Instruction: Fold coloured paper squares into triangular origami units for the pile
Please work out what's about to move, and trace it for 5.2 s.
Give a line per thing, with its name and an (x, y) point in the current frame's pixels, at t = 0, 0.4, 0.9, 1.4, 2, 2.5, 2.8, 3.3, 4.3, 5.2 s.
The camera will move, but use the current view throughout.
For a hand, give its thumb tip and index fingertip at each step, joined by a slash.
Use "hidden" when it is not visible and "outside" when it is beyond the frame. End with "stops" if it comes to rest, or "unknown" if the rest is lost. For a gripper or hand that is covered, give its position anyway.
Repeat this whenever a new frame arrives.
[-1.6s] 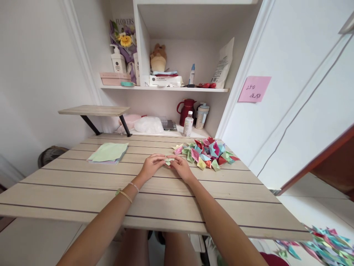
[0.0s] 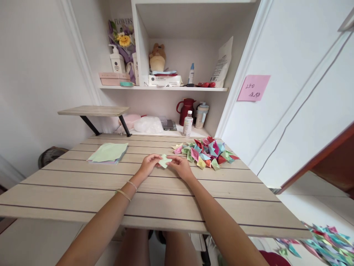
light green origami paper: (164, 161) (165, 160) (166, 162) (167, 161) (167, 163) (165, 167) (164, 167) (163, 170) (164, 165) (165, 165)
left hand: (161, 159)/(162, 159) (165, 163)/(164, 160) (165, 163)/(167, 161) (165, 162)/(167, 160) (167, 165)/(166, 161) (165, 164)/(166, 167) (165, 164)/(166, 166) (166, 166)/(166, 168) (166, 167)/(165, 162) (165, 164)/(164, 162)
right hand: (168, 164)/(167, 158) (169, 163)/(167, 160) (170, 164)/(166, 160) (170, 161)/(169, 158) (169, 163)/(168, 158) (169, 166)/(169, 167) (168, 167)/(169, 168) (167, 169)/(167, 169) (168, 167)/(166, 166) (168, 166)/(167, 166)

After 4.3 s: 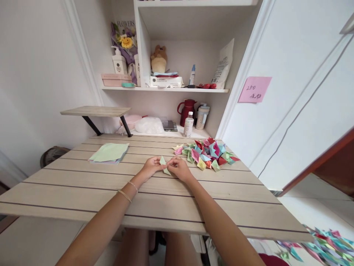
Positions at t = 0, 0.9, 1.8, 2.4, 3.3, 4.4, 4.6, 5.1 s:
light green origami paper: (164, 166) (165, 166) (199, 142) (196, 145) hidden hidden hidden hidden
light green origami paper: (110, 152) (110, 152) (105, 151) (125, 143) (165, 160) (163, 162) (168, 157) (167, 157)
left hand: (166, 167)/(165, 162) (165, 165)/(165, 163) (136, 153)/(133, 145) (129, 148)/(128, 150) (159, 161)/(160, 155) (162, 162)/(164, 161) (165, 167)/(167, 165) (161, 160)/(164, 160)
right hand: (168, 167)/(166, 166) (168, 166)/(167, 167) (201, 149)/(200, 147) (194, 151)/(198, 144) (176, 158)/(174, 158) (165, 172)/(165, 171) (169, 165)/(171, 157) (171, 162)/(171, 167)

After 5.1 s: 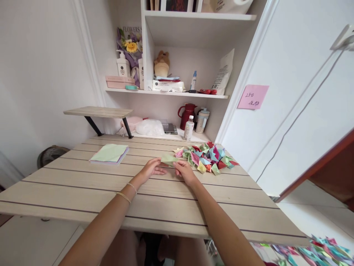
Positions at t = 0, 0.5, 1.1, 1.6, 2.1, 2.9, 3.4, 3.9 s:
light green origami paper: (169, 160) (162, 167) (167, 166) (167, 166) (168, 168) (169, 167) (166, 167) (170, 165)
left hand: (162, 162)/(166, 162) (163, 168)/(165, 159) (166, 168)/(162, 155) (169, 172)/(167, 163) (166, 168)/(168, 161) (166, 167)/(170, 161) (163, 165)/(164, 158) (165, 167)/(163, 165)
right hand: (173, 164)/(173, 170) (168, 176)/(166, 171) (170, 167)/(170, 162) (169, 168)/(168, 161) (172, 167)/(171, 159) (173, 166)/(171, 159) (171, 168)/(169, 162) (174, 166)/(173, 160)

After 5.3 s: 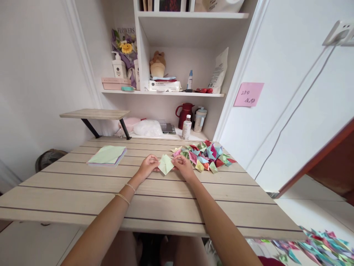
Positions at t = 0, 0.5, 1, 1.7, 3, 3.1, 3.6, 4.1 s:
left hand: (161, 163)/(159, 162) (164, 170)/(163, 163) (163, 165)/(163, 164) (163, 166)/(162, 164) (164, 165)/(166, 165) (163, 163)/(167, 164) (160, 164)/(159, 160) (164, 164)/(162, 164)
right hand: (173, 162)/(173, 161) (168, 167)/(165, 164) (166, 166)/(170, 174) (168, 164)/(164, 167) (168, 167)/(165, 168) (171, 166)/(165, 165) (165, 171)/(163, 165) (171, 162)/(170, 161)

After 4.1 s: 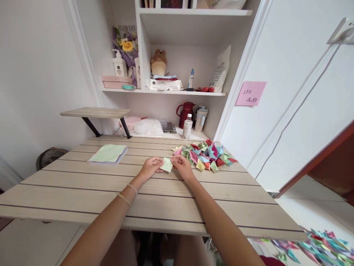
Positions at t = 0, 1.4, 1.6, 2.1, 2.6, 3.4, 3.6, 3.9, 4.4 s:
right hand: (172, 161)/(171, 160) (168, 168)/(167, 164) (168, 167)/(166, 163) (167, 167)/(166, 162) (166, 168)/(164, 165) (172, 165)/(170, 164) (168, 167)/(168, 162) (169, 167)/(167, 167) (168, 167)/(168, 168)

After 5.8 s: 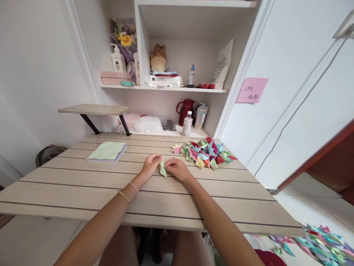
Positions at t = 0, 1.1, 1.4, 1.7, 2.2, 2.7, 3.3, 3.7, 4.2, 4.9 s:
light green origami paper: (163, 168) (162, 155) (164, 154) (191, 142) (185, 144) hidden hidden hidden hidden hidden
light green origami paper: (107, 151) (107, 151) (107, 151) (109, 149) (111, 149) (159, 156) (161, 160) (158, 154) (165, 156) (162, 162)
left hand: (164, 159)/(163, 160) (159, 157)/(160, 155) (159, 157)/(160, 154) (120, 151)/(113, 145) (119, 153)/(117, 158) (150, 151)/(151, 149) (150, 153)/(152, 151) (155, 158)/(155, 156) (160, 161)/(164, 161) (156, 158)/(162, 159)
right hand: (166, 168)/(165, 169) (165, 165)/(165, 159) (169, 161)/(168, 160) (197, 148)/(195, 145) (189, 151)/(191, 144) (170, 160)/(172, 152) (176, 158)/(173, 156) (167, 168)/(162, 161) (168, 165)/(168, 162) (170, 161)/(167, 160)

